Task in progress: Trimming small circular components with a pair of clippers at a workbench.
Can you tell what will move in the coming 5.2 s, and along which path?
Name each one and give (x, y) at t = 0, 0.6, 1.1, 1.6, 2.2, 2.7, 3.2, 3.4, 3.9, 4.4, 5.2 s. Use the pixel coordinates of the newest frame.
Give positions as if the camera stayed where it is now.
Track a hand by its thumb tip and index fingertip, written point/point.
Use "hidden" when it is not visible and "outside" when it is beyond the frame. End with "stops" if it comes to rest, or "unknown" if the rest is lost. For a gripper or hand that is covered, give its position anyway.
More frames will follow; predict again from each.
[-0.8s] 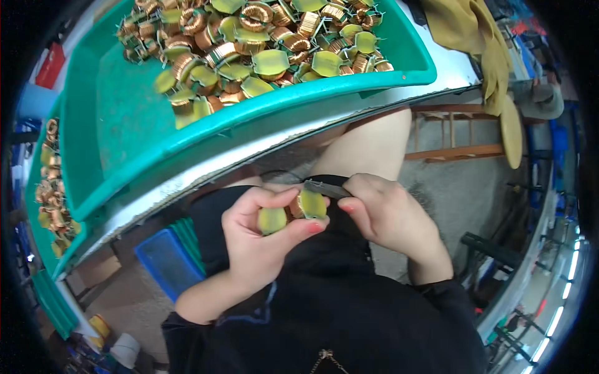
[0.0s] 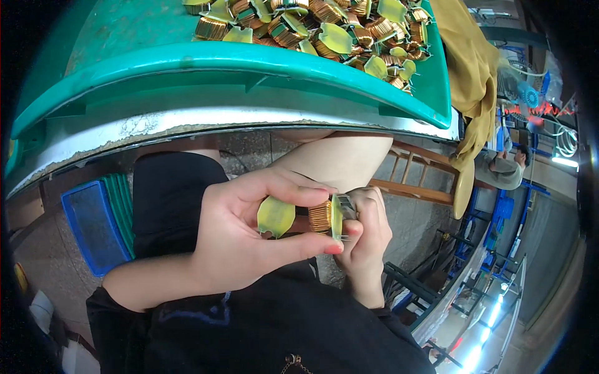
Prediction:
green-handled clippers: (347, 208) (385, 206) (353, 201) (360, 200) (379, 205) (360, 248) (369, 261) (389, 258) (371, 283) (383, 241) (422, 195)
copper coil with yellow base: (325, 217) (337, 210) (328, 210) (331, 210) (331, 212) (333, 224) (337, 243) (342, 252) (344, 268) (356, 272) (346, 216)
copper coil with yellow base: (275, 216) (287, 211) (282, 211) (286, 212) (285, 213) (283, 222) (281, 241) (277, 253) hidden hidden (275, 215)
left hand: (322, 256)/(319, 205) (323, 245)/(322, 197) (323, 245)/(321, 200) (325, 245)/(323, 201) (324, 246)/(323, 202) (325, 258)/(320, 207) (328, 270)/(325, 230) (337, 275)/(330, 238) (340, 285)/(332, 255) (347, 291)/(342, 264) (332, 263)/(321, 207)
right hand: (338, 215)/(342, 202) (355, 210)/(350, 203) (335, 207)/(345, 198) (344, 209)/(345, 199) (350, 214)/(344, 201) (346, 247)/(334, 218) (347, 263)/(346, 234) (358, 269)/(349, 235) (354, 289)/(344, 247) (367, 259)/(356, 225) (441, 200)/(401, 202)

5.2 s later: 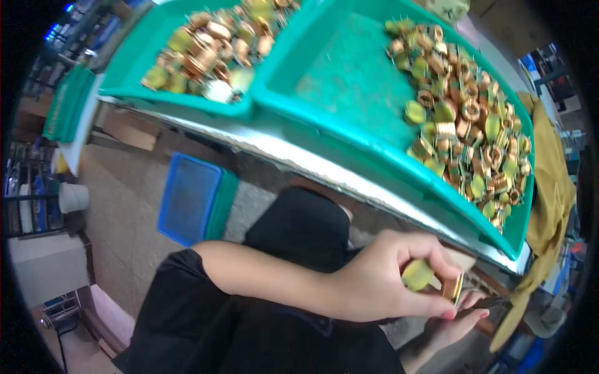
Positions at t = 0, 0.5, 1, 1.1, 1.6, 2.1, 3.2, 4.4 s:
green-handled clippers: (481, 305) (455, 294) (452, 295) (451, 295) (474, 302) (524, 302) (531, 261) (511, 326)
copper coil with yellow base: (452, 287) outside hidden hidden hidden hidden hidden hidden
copper coil with yellow base: (417, 275) outside hidden hidden hidden hidden hidden hidden
left hand: (431, 313)/(444, 278) outside outside outside (459, 233)/(471, 222) (462, 348)/(498, 291) (452, 333)/(484, 284) (502, 287)/(526, 265)
right hand: (492, 312)/(465, 306) (462, 301)/(437, 297) (463, 304)/(438, 295) (466, 304)/(441, 295) (493, 306)/(476, 299) (536, 309)/(549, 294) (540, 273)/(548, 223) (484, 348)/(509, 319)

